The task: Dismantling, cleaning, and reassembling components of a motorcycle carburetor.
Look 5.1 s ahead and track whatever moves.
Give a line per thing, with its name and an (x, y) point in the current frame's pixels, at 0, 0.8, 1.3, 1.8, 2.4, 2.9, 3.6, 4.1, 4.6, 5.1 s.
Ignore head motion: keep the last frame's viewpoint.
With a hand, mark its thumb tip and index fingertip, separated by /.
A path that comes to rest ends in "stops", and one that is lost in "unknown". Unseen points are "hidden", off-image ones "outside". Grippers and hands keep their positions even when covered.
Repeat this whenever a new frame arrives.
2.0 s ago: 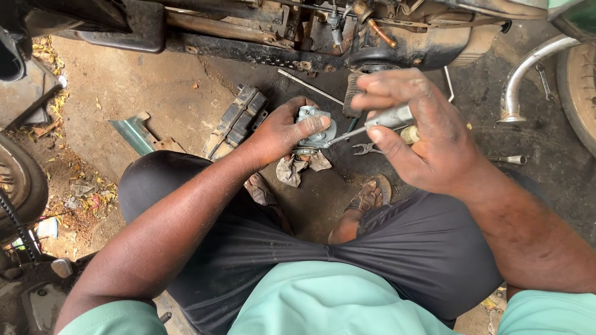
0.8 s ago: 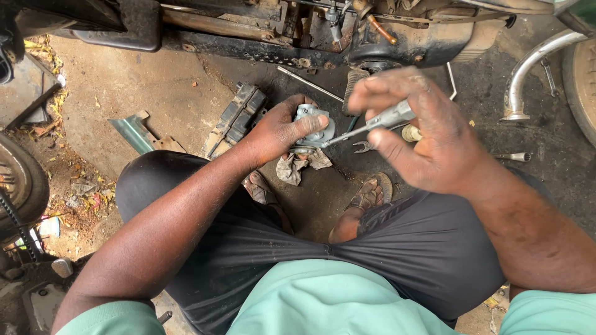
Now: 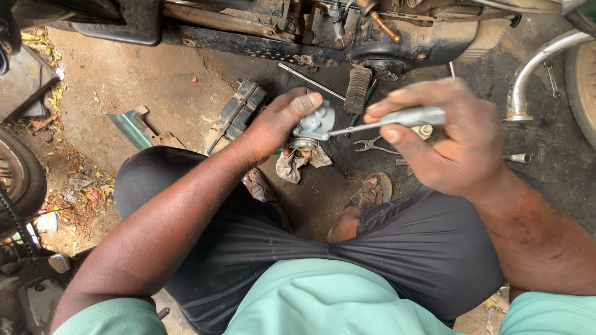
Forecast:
grey metal carburetor: (312, 125) (311, 135) (311, 132) (312, 130) (311, 131) (312, 131) (316, 136) (315, 128) (297, 103) (291, 99)
silver metal screwdriver: (388, 121) (397, 117) (394, 119) (389, 116) (408, 109) (395, 127) (390, 135) (373, 133) (368, 125) (355, 138)
left hand: (317, 96)/(321, 111) (316, 100)/(328, 130) (316, 100)/(329, 133) (317, 100)/(330, 130) (314, 97)/(327, 124) (318, 101)/(331, 112) (326, 109)/(328, 129) (332, 122)/(324, 116) (324, 116)/(296, 85) (324, 114)/(295, 79)
right hand: (387, 126)/(397, 96) (407, 121)/(427, 96) (404, 128)/(424, 102) (398, 113)/(423, 91) (421, 104)/(450, 85) (402, 124)/(431, 90) (397, 137)/(420, 108) (377, 144)/(381, 118) (367, 138)/(377, 118) (346, 142)/(336, 130)

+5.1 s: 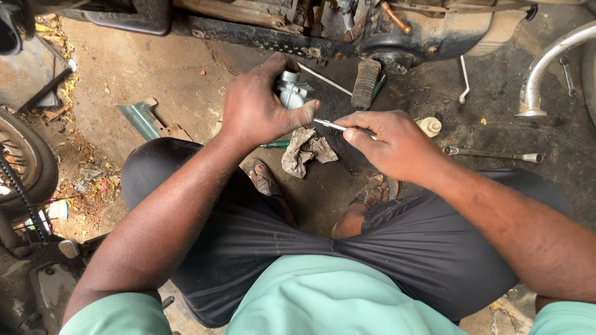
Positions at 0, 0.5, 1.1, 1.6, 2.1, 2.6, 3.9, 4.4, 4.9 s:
grey metal carburetor: (292, 92) (298, 91) (298, 95) (299, 108) (301, 115) (304, 112) (265, 89) (297, 85) (297, 84)
silver metal screwdriver: (356, 132) (354, 116) (346, 118) (342, 124) (341, 132) (344, 130) (348, 108) (361, 108) (349, 101)
left hand: (324, 107)/(295, 72) (326, 110)/(294, 74) (326, 117)/(294, 75) (321, 125)/(297, 84) (318, 125)/(302, 96) (320, 125)/(303, 91) (272, 80)/(272, 71) (320, 100)/(299, 71) (321, 101)/(296, 67)
right hand: (346, 135)/(337, 124) (350, 129)/(342, 107) (345, 134)/(337, 106) (341, 130)/(338, 117) (340, 131)/(334, 142) (339, 133)/(348, 130) (343, 123)/(342, 101) (358, 114)/(354, 103) (347, 111)/(346, 91)

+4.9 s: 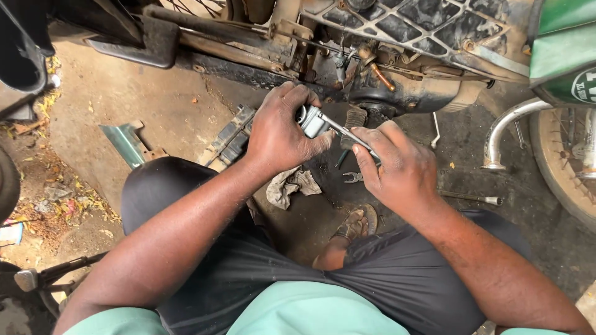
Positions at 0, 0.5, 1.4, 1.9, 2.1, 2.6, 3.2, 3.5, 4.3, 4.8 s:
grey metal carburetor: (311, 121) (313, 125) (314, 123) (317, 128) (316, 130) (312, 130) (313, 137) (314, 140) (316, 130) (317, 140)
silver metal screwdriver: (359, 140) (352, 142) (356, 138) (362, 147) (357, 147) (353, 152) (346, 152) (339, 154) (352, 144) (347, 151)
left hand: (332, 138)/(312, 106) (329, 144)/(315, 110) (331, 140)/(313, 106) (330, 145)/(312, 96) (329, 146)/(312, 102) (328, 146)/(311, 112) (327, 152)/(313, 120) (324, 150)/(311, 121) (334, 145)/(316, 116) (330, 150)/(318, 122)
right hand: (355, 149)/(356, 132) (352, 150)/(348, 132) (358, 147)/(354, 126) (357, 154)/(361, 153) (357, 145)/(349, 154) (344, 164)/(352, 153) (346, 155)/(350, 153) (340, 151)/(339, 168) (349, 150)/(355, 142) (345, 148)/(350, 160)

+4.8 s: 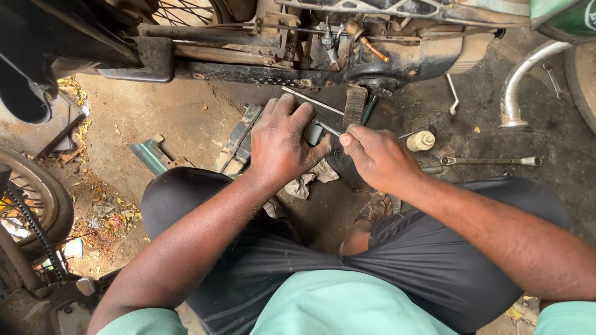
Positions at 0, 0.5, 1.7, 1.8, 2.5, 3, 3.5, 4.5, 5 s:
grey metal carburetor: (312, 132) (298, 111) (262, 120) (257, 119) (285, 119) (284, 119) (283, 119) (286, 110) (284, 109)
silver metal screwdriver: (346, 139) (363, 113) (324, 114) (344, 105) (335, 147) (338, 142) (338, 142) (336, 140) (332, 136)
left hand: (328, 140)/(310, 114) (330, 120)/(297, 99) (259, 89)/(276, 99) (251, 83)/(261, 97) (291, 97)/(280, 96) (293, 95)/(277, 97) (293, 96)/(276, 97) (308, 108)/(277, 98) (307, 108)/(284, 97)
right hand: (343, 136)/(351, 147) (348, 121)/(356, 132) (305, 138)/(312, 116) (327, 124)/(333, 105) (334, 161)/(327, 137) (334, 152)/(330, 125) (334, 153)/(332, 129) (335, 143)/(341, 149) (336, 138)/(349, 153)

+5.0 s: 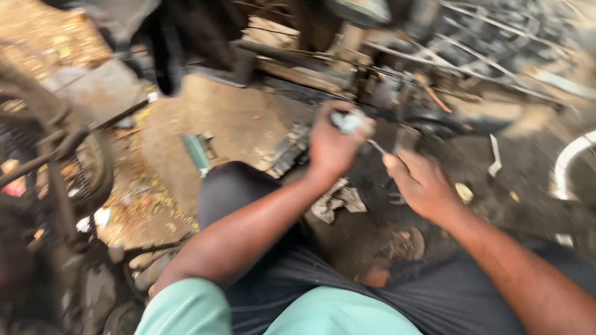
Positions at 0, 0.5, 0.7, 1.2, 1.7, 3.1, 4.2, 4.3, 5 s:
silver metal screwdriver: (387, 156) (409, 161) (409, 162) (411, 164) (395, 162) (397, 158) (391, 156) (399, 153) (392, 166)
left hand: (371, 125)/(350, 110) (358, 109)/(356, 102) (356, 108)/(353, 102) (362, 115)/(351, 95) (368, 132)/(352, 106) (347, 110)/(337, 97) (368, 125)/(352, 106) (364, 116)/(348, 102) (359, 114)/(345, 103)
right hand: (392, 159)/(400, 176) (406, 170)/(402, 145) (406, 172)/(403, 147) (402, 171)/(401, 148) (391, 162)/(396, 160) (397, 165)/(394, 153) (392, 153)/(393, 178) (398, 151)/(395, 166) (394, 167)/(378, 157)

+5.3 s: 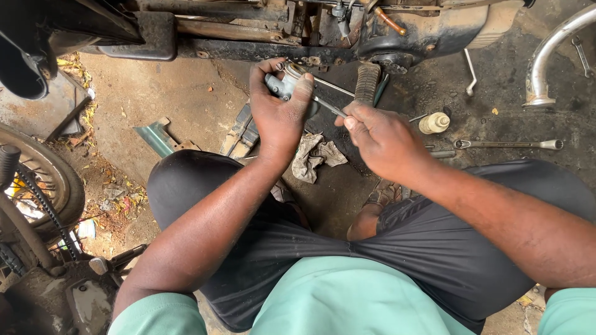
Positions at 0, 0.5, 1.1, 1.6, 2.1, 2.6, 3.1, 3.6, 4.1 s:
grey metal carburetor: (291, 87) (295, 85) (299, 92) (298, 92) (297, 91) (296, 91) (296, 93) (319, 89) (326, 91)
silver metal screwdriver: (347, 117) (345, 121) (338, 132) (336, 134) (337, 133) (341, 130) (338, 134) (348, 120) (358, 104)
left hand: (308, 77)/(284, 64) (315, 78)/(291, 64) (297, 64)/(288, 75) (296, 66)/(287, 71) (296, 66)/(284, 67) (304, 69)/(283, 69) (306, 77)/(284, 80) (317, 80)/(306, 59) (328, 89)/(328, 66)
right hand: (347, 121)/(340, 120) (345, 118)/(350, 142) (339, 138)/(331, 125) (339, 135)/(331, 130) (330, 140)/(333, 138) (338, 136)/(338, 123) (332, 131)/(341, 136) (344, 115)/(353, 140) (351, 111)/(357, 127)

